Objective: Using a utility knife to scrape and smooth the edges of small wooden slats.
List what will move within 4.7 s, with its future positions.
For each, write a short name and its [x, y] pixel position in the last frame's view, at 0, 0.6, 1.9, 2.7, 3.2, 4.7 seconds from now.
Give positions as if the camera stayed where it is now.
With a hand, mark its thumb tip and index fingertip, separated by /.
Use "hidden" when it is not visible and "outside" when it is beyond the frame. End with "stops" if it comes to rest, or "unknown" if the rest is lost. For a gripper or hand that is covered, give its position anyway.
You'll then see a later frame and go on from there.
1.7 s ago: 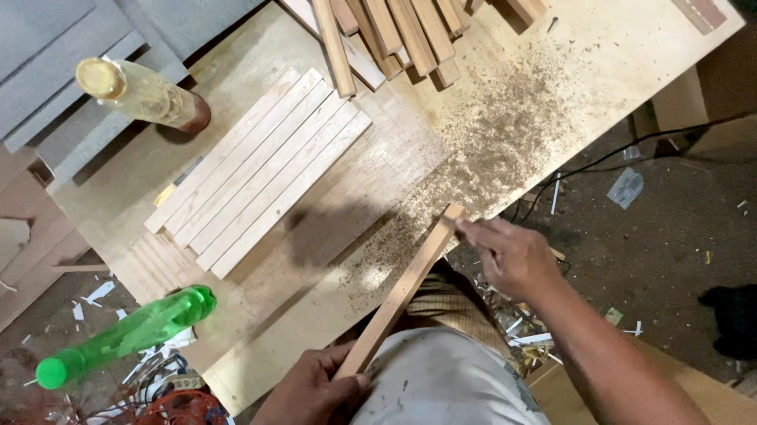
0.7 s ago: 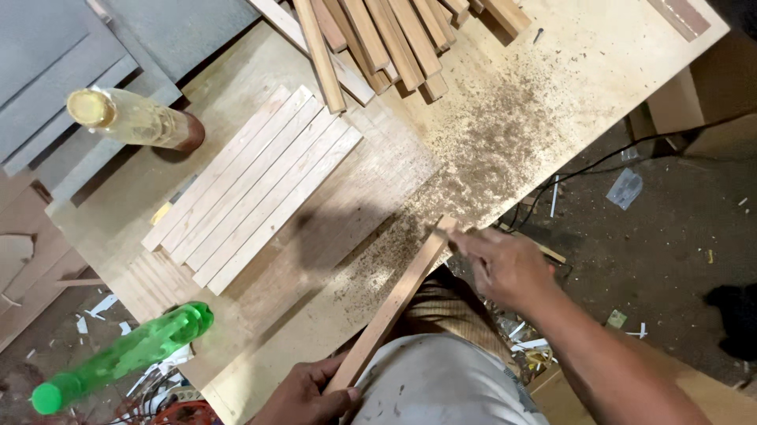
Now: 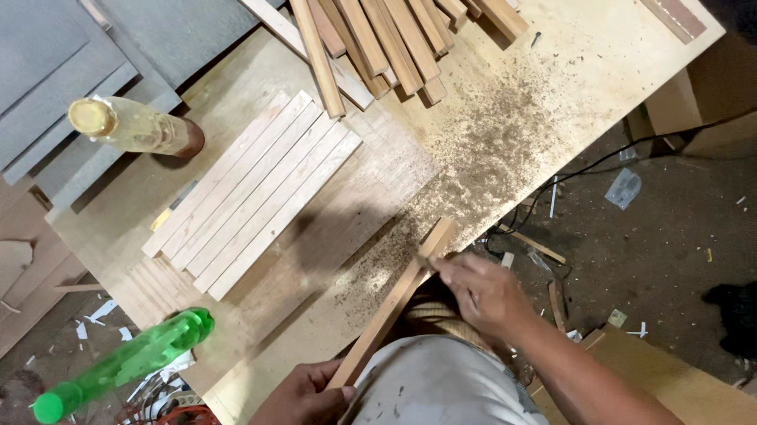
brown wooden slat: [378, 325] [383, 318] [384, 341] [383, 338] [384, 338] [384, 331]
red and black utility knife: [458, 281] [462, 262] [433, 329] [423, 342] [447, 307] [445, 310]
left hand: [355, 393]/[376, 378] [353, 383]/[372, 366] [360, 403]/[382, 388] [363, 396]/[375, 396] [362, 396]/[382, 382] [361, 390]/[376, 383]
right hand: [454, 270]/[436, 260] [453, 269]/[439, 243] [426, 334]/[393, 327] [420, 338]/[389, 329] [445, 302]/[414, 293] [438, 311]/[410, 301]

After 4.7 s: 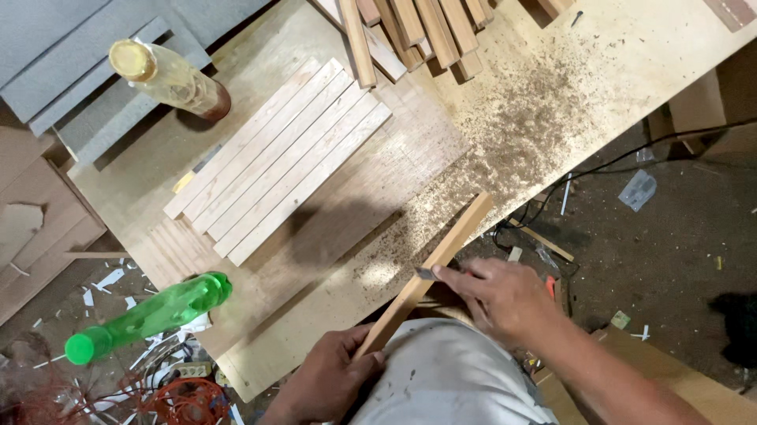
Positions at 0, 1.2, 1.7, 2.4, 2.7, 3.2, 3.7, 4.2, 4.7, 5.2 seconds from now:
red and black utility knife: [467, 283] [502, 229] [499, 238] [485, 259] [480, 267] [508, 219] [501, 232] [514, 220] [503, 234] [518, 221]
left hand: [380, 356]/[394, 351] [382, 357]/[401, 342] [383, 359]/[399, 351] [386, 356]/[403, 345] [383, 356]/[401, 348] [381, 356]/[401, 340] [381, 354]/[398, 342] [378, 357]/[395, 339] [376, 356]/[394, 335] [378, 355]/[395, 330]
right hand: [459, 284]/[433, 272] [495, 244]/[470, 213] [490, 246]/[459, 220] [484, 252]/[446, 225] [475, 254]/[447, 237] [503, 236]/[476, 212] [500, 238]/[473, 215] [505, 232]/[479, 204] [495, 243]/[473, 217] [504, 227]/[479, 205]

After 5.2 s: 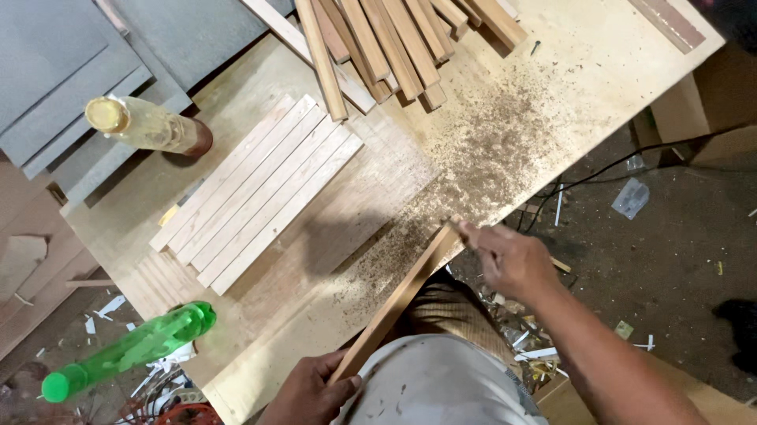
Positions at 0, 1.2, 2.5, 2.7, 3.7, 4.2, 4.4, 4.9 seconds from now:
brown wooden slat: [378, 325] [379, 322] [379, 320] [381, 316] [197, 226] [401, 279] [388, 321] [387, 323]
red and black utility knife: [490, 242] [493, 241] [490, 240] [497, 232] [462, 311] [559, 292] [538, 276] [467, 306]
left hand: [356, 380]/[375, 354] [352, 376]/[368, 345] [355, 374]/[374, 362] [355, 370]/[373, 360] [322, 277]/[344, 255] [225, 310]/[178, 277] [372, 348]/[358, 334] [381, 340]/[375, 354]
right hand: [477, 249]/[452, 228] [483, 250]/[466, 221] [479, 254]/[460, 224] [491, 242]/[475, 215] [434, 320]/[425, 267] [529, 292]/[521, 284] [508, 280]/[503, 272] [458, 306]/[443, 279]

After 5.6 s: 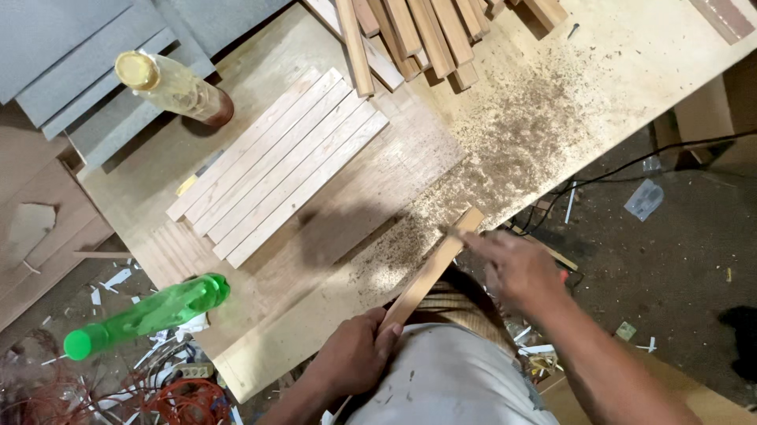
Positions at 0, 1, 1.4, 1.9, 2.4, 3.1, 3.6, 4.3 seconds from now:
red and black utility knife: [491, 248] [510, 259] [517, 248] [465, 297] [472, 286] [473, 286] [478, 277] [489, 256]
left hand: [397, 325]/[389, 341] [397, 350]/[404, 303] [400, 347]/[405, 303] [396, 340]/[413, 318] [400, 341]/[413, 332] [397, 342]/[411, 321] [397, 340]/[410, 327] [397, 339]/[407, 326]
right hand: [481, 263]/[459, 236] [501, 274]/[474, 242] [507, 253]/[484, 224] [467, 299]/[433, 284] [469, 287]/[445, 269] [471, 280]/[445, 263] [479, 280]/[450, 258] [483, 265]/[463, 242]

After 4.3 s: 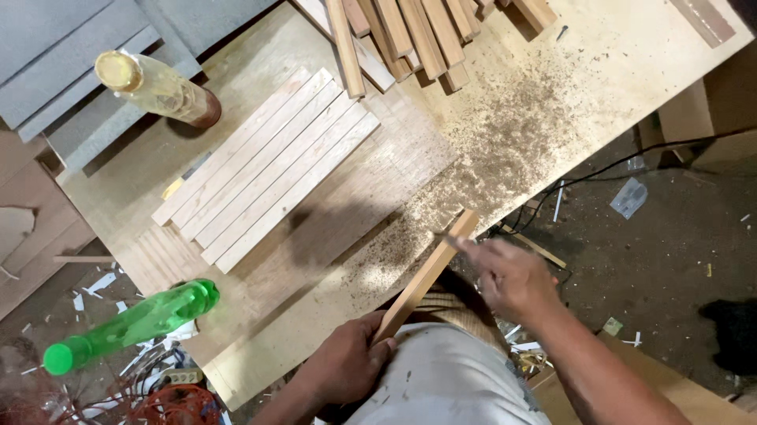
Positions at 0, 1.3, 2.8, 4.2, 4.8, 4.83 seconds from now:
red and black utility knife: [483, 256] [496, 246] [507, 232] [476, 286] [494, 261] [487, 271]
left hand: [392, 341]/[402, 328] [394, 340]/[407, 337] [396, 343]/[409, 336] [397, 348]/[401, 304] [397, 337]/[399, 347] [396, 336]/[399, 347]
right hand: [477, 266]/[457, 242] [492, 255]/[468, 228] [495, 245]/[478, 212] [471, 282]/[438, 257] [483, 263]/[471, 239] [475, 273]/[460, 250]

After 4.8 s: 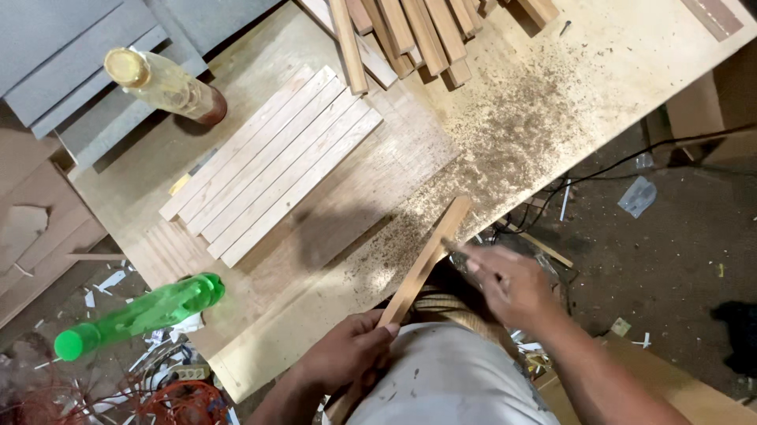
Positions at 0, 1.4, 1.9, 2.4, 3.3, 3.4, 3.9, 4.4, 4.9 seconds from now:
red and black utility knife: [487, 264] [504, 228] [463, 291] [478, 267] [461, 294] [475, 274] [473, 273] [492, 238] [472, 274]
right hand: [475, 267]/[460, 244] [485, 231]/[474, 208] [459, 282]/[422, 265] [467, 282]/[438, 258] [457, 286]/[422, 271] [457, 279]/[426, 265] [466, 285]/[436, 264] [481, 252]/[448, 218] [468, 270]/[425, 242]

